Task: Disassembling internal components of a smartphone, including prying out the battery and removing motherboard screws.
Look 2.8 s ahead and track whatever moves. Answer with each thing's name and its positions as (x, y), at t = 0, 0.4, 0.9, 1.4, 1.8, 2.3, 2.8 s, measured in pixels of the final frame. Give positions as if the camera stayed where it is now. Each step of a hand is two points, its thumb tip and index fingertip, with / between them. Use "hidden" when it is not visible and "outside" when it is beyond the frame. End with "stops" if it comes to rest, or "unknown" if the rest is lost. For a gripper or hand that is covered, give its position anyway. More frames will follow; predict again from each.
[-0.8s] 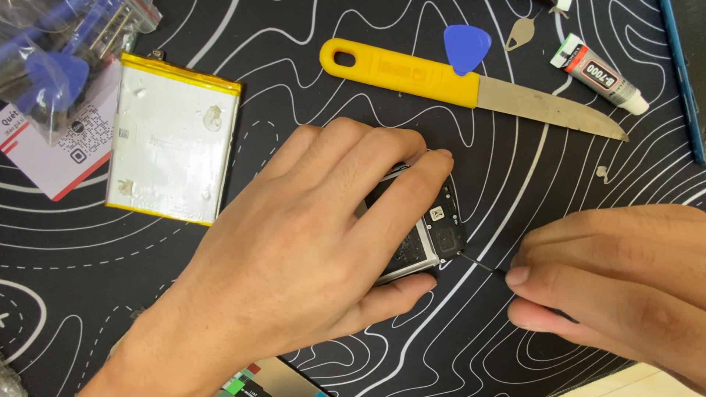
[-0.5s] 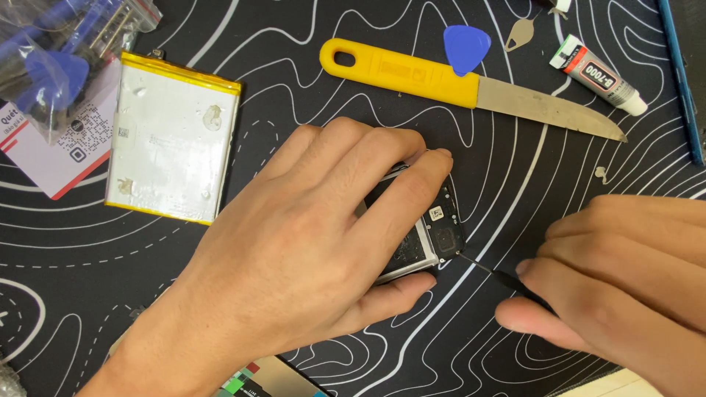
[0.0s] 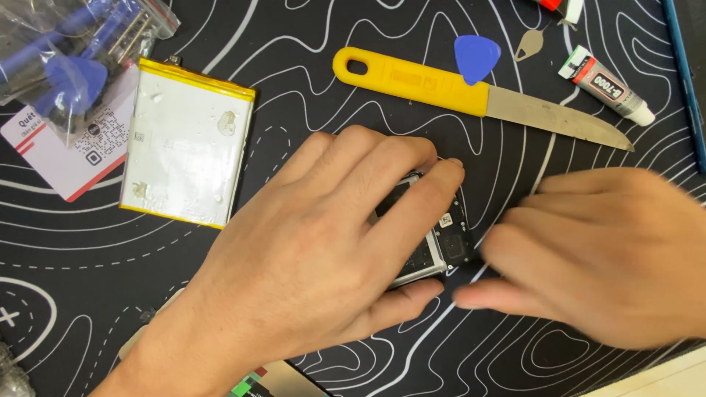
small black precision screwdriver: (569, 296) (595, 295) (533, 292) hidden hidden hidden (544, 318)
left hand: (436, 284)/(446, 176) (436, 272)/(445, 174) (441, 269)/(447, 174) (571, 347)/(555, 289) (662, 373)/(605, 348) (691, 394)/(618, 357) (643, 362)/(586, 364)
right hand: (470, 303)/(535, 269) (566, 311)/(539, 282) (503, 300)/(505, 278) (533, 293)/(490, 314) (564, 301)/(538, 284) (557, 297)/(554, 285) (553, 307)/(550, 288)

